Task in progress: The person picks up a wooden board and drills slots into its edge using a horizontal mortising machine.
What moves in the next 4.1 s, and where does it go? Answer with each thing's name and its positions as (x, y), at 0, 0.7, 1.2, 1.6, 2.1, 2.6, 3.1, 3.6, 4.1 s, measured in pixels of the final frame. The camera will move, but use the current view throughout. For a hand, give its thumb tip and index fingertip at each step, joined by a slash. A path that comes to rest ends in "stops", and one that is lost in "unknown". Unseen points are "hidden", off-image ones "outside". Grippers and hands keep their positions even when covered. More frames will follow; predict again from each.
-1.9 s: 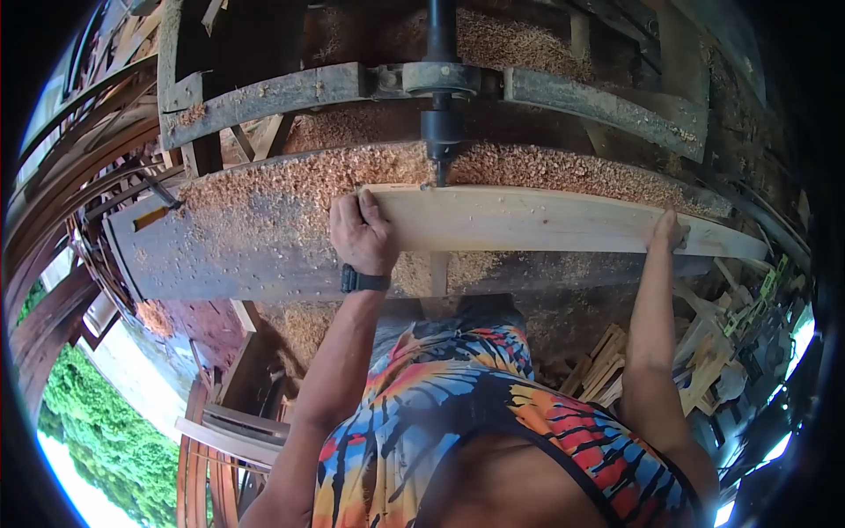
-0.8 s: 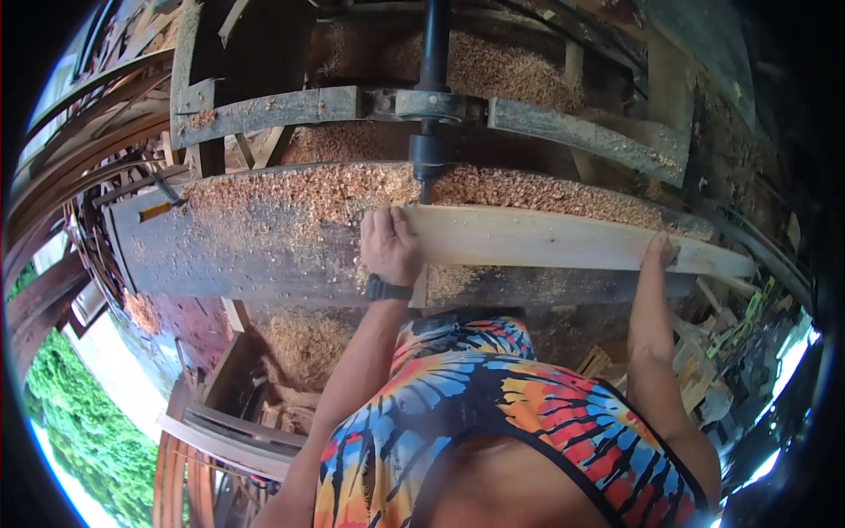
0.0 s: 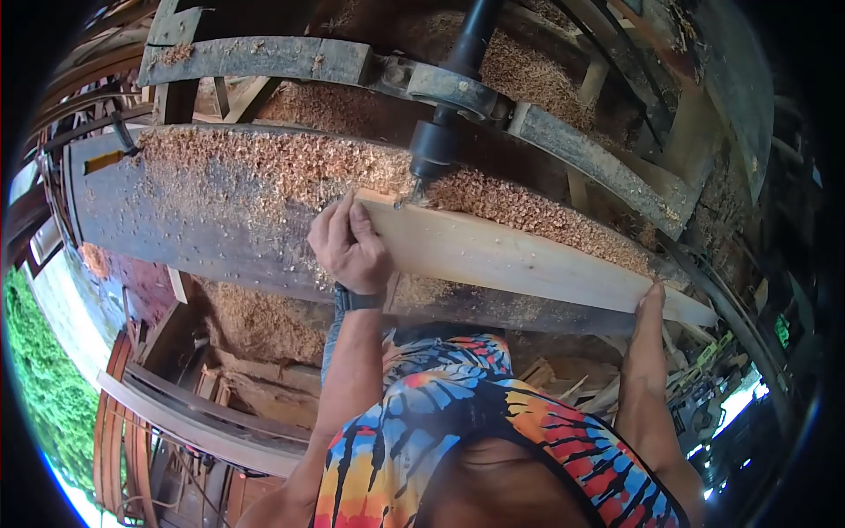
long pale wooden board: (541, 265) (531, 266) (539, 266) (533, 264) (525, 264) (544, 265) (530, 262) (523, 260) (541, 263)
left hand: (356, 203)/(350, 192) (340, 202)/(339, 190) (374, 206)/(371, 197) (346, 202)/(345, 190) (335, 200)/(334, 190) (374, 207)/(372, 200) (329, 197)/(330, 189) (321, 196)/(323, 194) (373, 208)/(371, 198)

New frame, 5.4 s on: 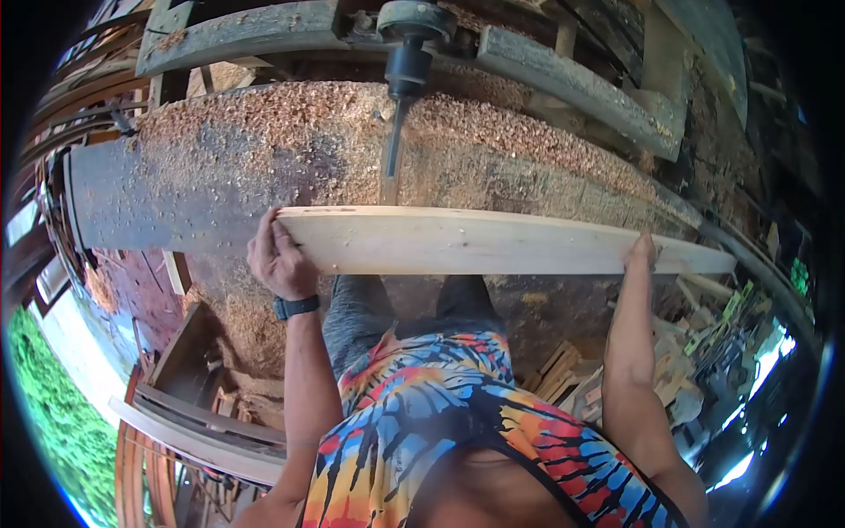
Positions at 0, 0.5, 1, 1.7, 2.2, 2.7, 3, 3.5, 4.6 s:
long pale wooden board: (515, 244) (434, 235) (430, 236) (423, 226) (420, 224) (414, 220) (413, 218) (410, 216) (419, 216)
left hand: (276, 223)/(277, 206) (164, 220)/(169, 208) (160, 214)/(168, 207) (135, 211)/(144, 207) (135, 211)/(144, 207) (135, 209)/(142, 204) (133, 206)/(142, 204) (134, 205)/(143, 204) (132, 202)/(141, 197)
right hand: (642, 227)/(650, 242) (587, 217)/(614, 246) (629, 221)/(625, 239) (613, 215)/(614, 231) (614, 214)/(613, 230) (614, 216)/(626, 240) (614, 214)/(628, 239) (613, 213)/(633, 242) (616, 209)/(635, 242)

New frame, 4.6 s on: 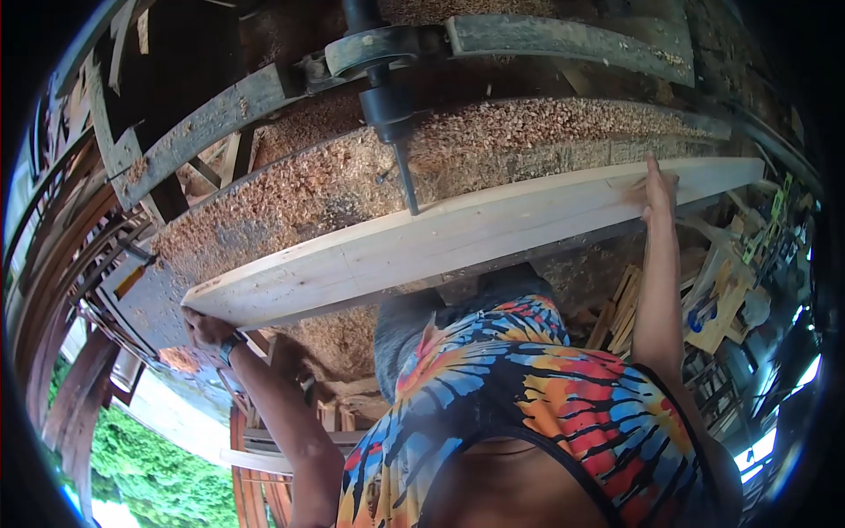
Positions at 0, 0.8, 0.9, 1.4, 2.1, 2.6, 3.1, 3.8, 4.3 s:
long pale wooden board: (456, 234) (456, 219) (453, 216) (442, 222) (452, 229) (457, 218) (449, 207) (445, 198) (451, 264)
left hand: (184, 305)/(189, 293) (173, 294)/(178, 286) (173, 291)/(179, 284) (269, 266)/(212, 254) (332, 280)/(283, 246) (324, 268)/(277, 233) (323, 262)/(271, 223) (325, 264)/(272, 219) (343, 310)/(301, 284)
right hand: (646, 152)/(672, 177) (646, 143)/(667, 171) (647, 142)/(667, 167) (635, 143)/(660, 142) (580, 195)/(608, 160) (582, 187)/(611, 154) (583, 176)/(612, 143) (583, 162)/(609, 132) (575, 216)/(601, 187)

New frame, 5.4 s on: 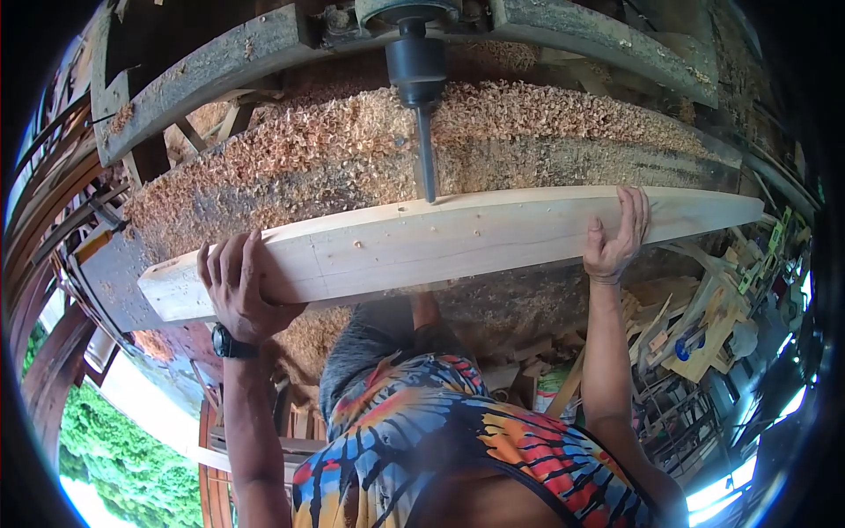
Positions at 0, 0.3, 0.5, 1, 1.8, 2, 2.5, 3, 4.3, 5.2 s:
long pale wooden board: (449, 238) (450, 235) (447, 234) (444, 235) (449, 223) (451, 215) (449, 196) (445, 191) (450, 237) (452, 229)
left hand: (287, 287)/(257, 230) (285, 286)/(255, 226) (289, 282)/(254, 225) (287, 282)/(253, 224) (279, 263)/(242, 204) (279, 255)/(239, 192) (273, 240)/(234, 177) (272, 242)/(234, 175) (307, 292)/(263, 232) (301, 278)/(261, 219)
right hand: (592, 215)/(622, 186) (591, 215)/(620, 186) (590, 215)/(620, 186) (593, 215)/(621, 186) (594, 202)/(622, 176) (594, 195)/(623, 172) (596, 181)/(627, 158) (601, 168)/(629, 146) (605, 208)/(624, 184) (609, 199)/(628, 178)

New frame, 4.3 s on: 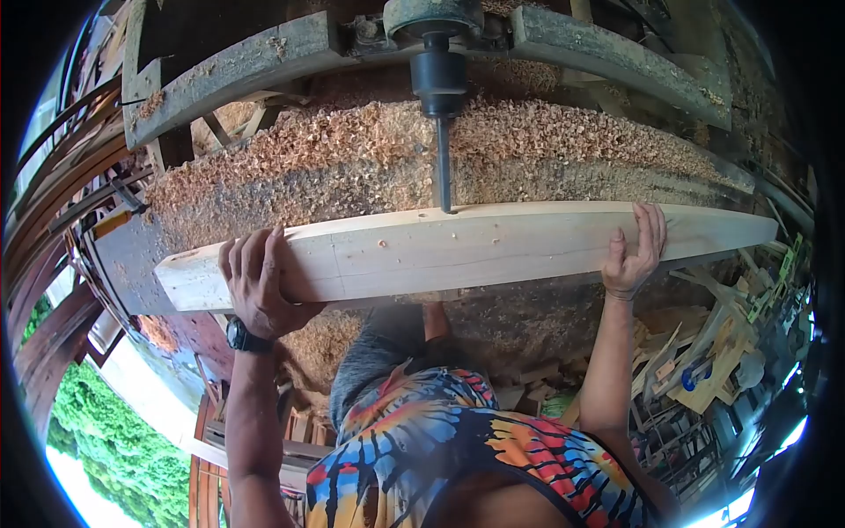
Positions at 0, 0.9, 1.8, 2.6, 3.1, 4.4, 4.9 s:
long pale wooden board: (462, 247) (464, 239) (470, 216) (466, 198) (473, 250) (466, 243) (474, 230)
left hand: (318, 291)/(281, 227) (313, 277)/(280, 214) (308, 254)/(273, 187) (299, 238)/(265, 165) (326, 297)/(286, 233) (330, 283)/(287, 222) (319, 270)/(282, 204)
right hand: (616, 227)/(636, 204) (620, 219)/(639, 198) (621, 199)/(641, 184) (624, 185)/(642, 170) (621, 224)/(639, 204) (625, 219)/(642, 198) (627, 209)/(643, 189)

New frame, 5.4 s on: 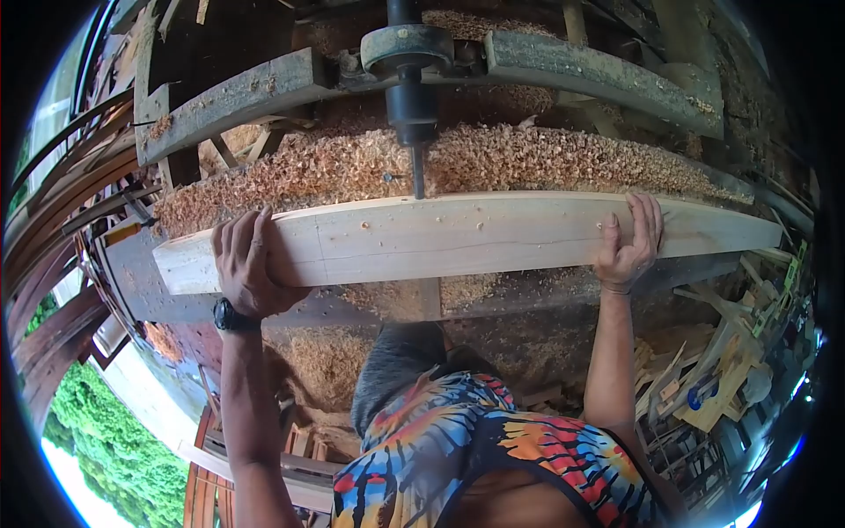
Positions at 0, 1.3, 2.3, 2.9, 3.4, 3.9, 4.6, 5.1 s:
long pale wooden board: (449, 235) (451, 275) (451, 272) (436, 266) (435, 266) (438, 259) (437, 248) (431, 232)
left hand: (310, 270)/(269, 208) (329, 318)/(285, 261) (328, 315)/(289, 259) (327, 308)/(284, 245) (326, 304)/(283, 242) (315, 298)/(280, 236) (313, 287)/(276, 221) (301, 270)/(272, 200)
right hand: (610, 213)/(629, 195) (609, 244)/(626, 223) (610, 244)/(629, 221) (611, 235)/(630, 213) (612, 233)/(631, 211) (611, 228)/(631, 208) (612, 220)/(631, 201) (613, 210)/(633, 192)

